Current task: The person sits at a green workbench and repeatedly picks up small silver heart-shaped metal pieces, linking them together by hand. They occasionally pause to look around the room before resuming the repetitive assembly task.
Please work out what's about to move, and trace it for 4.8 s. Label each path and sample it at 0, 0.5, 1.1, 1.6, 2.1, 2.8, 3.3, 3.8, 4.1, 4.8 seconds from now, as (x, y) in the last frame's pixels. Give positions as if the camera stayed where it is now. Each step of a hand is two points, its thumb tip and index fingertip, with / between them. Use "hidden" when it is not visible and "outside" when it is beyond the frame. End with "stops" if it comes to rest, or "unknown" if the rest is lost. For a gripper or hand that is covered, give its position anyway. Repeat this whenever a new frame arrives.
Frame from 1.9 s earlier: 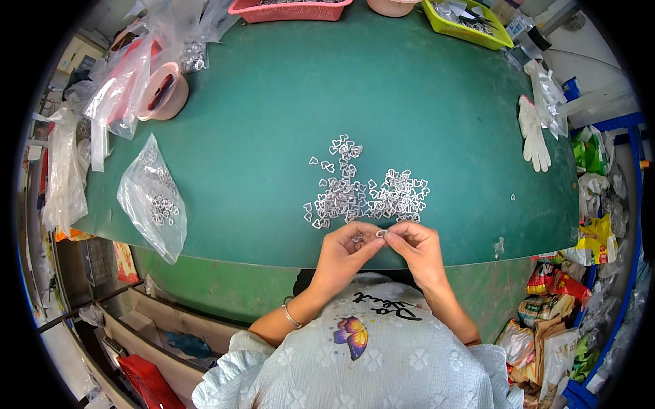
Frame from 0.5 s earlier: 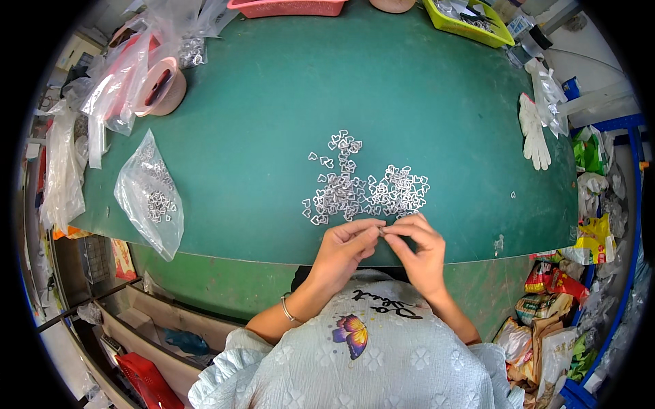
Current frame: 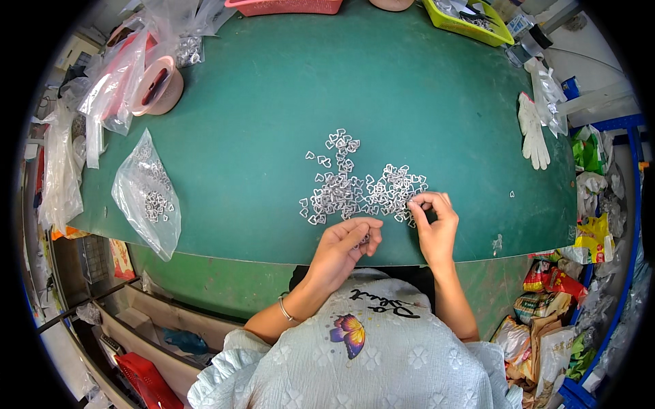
bunch of silver heart pieces: (362, 240) (361, 242) (367, 244) (362, 232) (372, 248) (370, 229) (364, 229) (363, 236) (369, 237) (365, 231)
silver heart piece: (410, 203) (387, 235) hidden hidden hidden hidden hidden hidden hidden hidden
left hand: (365, 227)/(379, 223) (388, 244)/(388, 224) (374, 225)/(385, 227) (382, 226)/(390, 219) (380, 235)/(388, 245) (391, 226)/(396, 212) (383, 220)/(389, 216) (367, 220)/(381, 220) (374, 221)/(387, 220) (382, 228)/(389, 220)
right hand: (410, 206)/(413, 199) (394, 235)/(389, 231) (413, 196)/(413, 191) (412, 204)/(412, 203) (415, 187)/(418, 180) (407, 219)/(396, 219) (391, 228)/(393, 218) (406, 193)/(408, 184) (417, 198)/(417, 193) (422, 208)/(422, 204)

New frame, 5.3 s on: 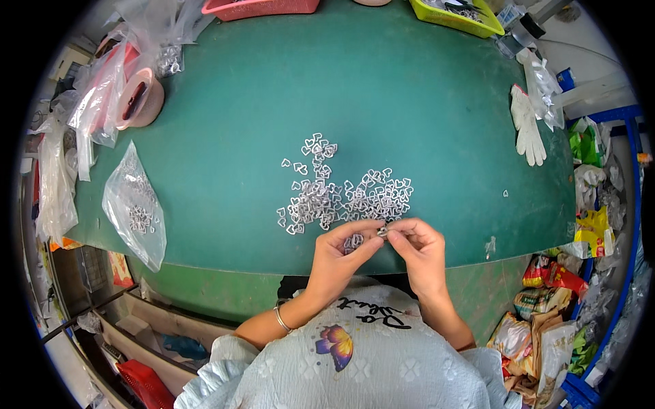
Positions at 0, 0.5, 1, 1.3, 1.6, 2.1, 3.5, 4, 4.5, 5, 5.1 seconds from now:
silver heart piece: hidden hidden (382, 230) (378, 237) (375, 239) (365, 236) hidden hidden hidden hidden hidden
silver heart piece: hidden hidden hidden hidden hidden hidden (379, 236) (358, 236) hidden hidden hidden
silver heart piece: hidden hidden hidden hidden hidden hidden hidden hidden (394, 205) (372, 242) (369, 242)
left hand: (378, 242)/(381, 225) (365, 240)/(377, 239) (372, 235)/(382, 232) (375, 241)/(382, 233) (374, 248)/(378, 233) (363, 240)/(376, 230) (373, 239)/(381, 231) (359, 235)/(372, 238) (363, 238)/(373, 234) (366, 245)/(368, 244) (363, 244)/(367, 242)
right hand: (390, 235)/(389, 230) (406, 206)/(411, 197) (392, 233)/(391, 227) (391, 234)/(390, 225) (392, 237)/(389, 227) (394, 206)/(393, 194) (384, 242)/(385, 239) (395, 209)/(398, 198) (398, 209)/(399, 206) (380, 242)/(380, 237) (385, 231)/(387, 222)

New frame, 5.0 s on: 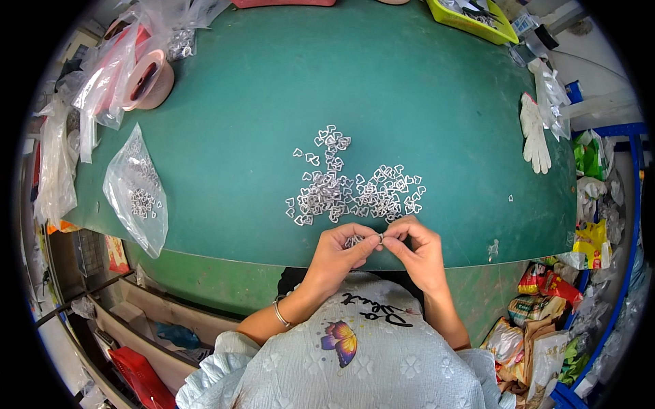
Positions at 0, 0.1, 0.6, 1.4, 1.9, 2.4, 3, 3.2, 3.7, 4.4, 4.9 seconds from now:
bunch of silver heart pieces: (353, 241) (352, 240) (355, 238) (354, 249) (350, 238) (356, 240) (322, 231) (300, 223) (316, 239) (311, 256) (306, 254)
silver heart piece: hidden hidden hidden hidden (392, 217) (382, 232) hidden hidden hidden hidden hidden
silver heart piece: hidden hidden hidden hidden hidden hidden (334, 248) (334, 248) (364, 229) hidden hidden
left hand: (375, 240)/(376, 239) (372, 238)/(376, 237) (364, 236)/(374, 231) (357, 230)/(372, 238) (368, 233)/(376, 227) (381, 241)/(384, 225) (320, 216)/(333, 211) (313, 219)/(317, 207) (327, 239)/(335, 225) (310, 243)/(327, 237) (311, 237)/(325, 233)
right hand: (388, 238)/(389, 233) (393, 227)/(396, 218) (392, 213)/(397, 205) (402, 214)/(403, 204) (393, 222)/(396, 217) (388, 235)/(381, 235) (370, 244)/(373, 230) (346, 259)/(345, 241) (370, 232)/(363, 236) (342, 212)/(344, 194) (369, 210)/(369, 206)

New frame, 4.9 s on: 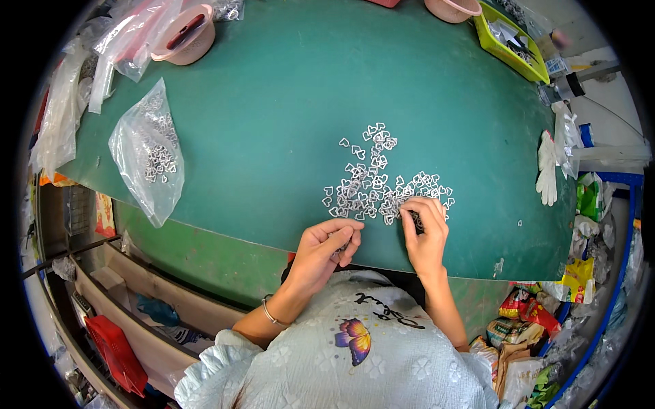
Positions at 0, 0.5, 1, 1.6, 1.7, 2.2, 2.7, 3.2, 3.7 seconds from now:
bunch of silver heart pieces: (340, 245) (353, 234) (358, 240) (354, 237) (360, 250) (359, 242) (363, 245) (353, 241) (356, 249)
silver heart piece: hidden hidden hidden hidden hidden (403, 218) (391, 239) hidden hidden
left hand: (349, 229)/(362, 228) (375, 238)/(378, 221) (383, 245)/(387, 230) (370, 236)/(373, 242) (370, 243)/(370, 251) (380, 239)/(383, 242) (385, 243)/(389, 230) (374, 236)/(385, 233) (370, 232)/(381, 228)
right hand: (403, 212)/(406, 208) (398, 233)/(396, 218) (393, 242)/(391, 231) (401, 226)/(403, 216) (403, 210)/(407, 201) (408, 221)/(406, 217) (395, 244)/(397, 241) (403, 232)/(408, 223) (411, 216)/(413, 209)

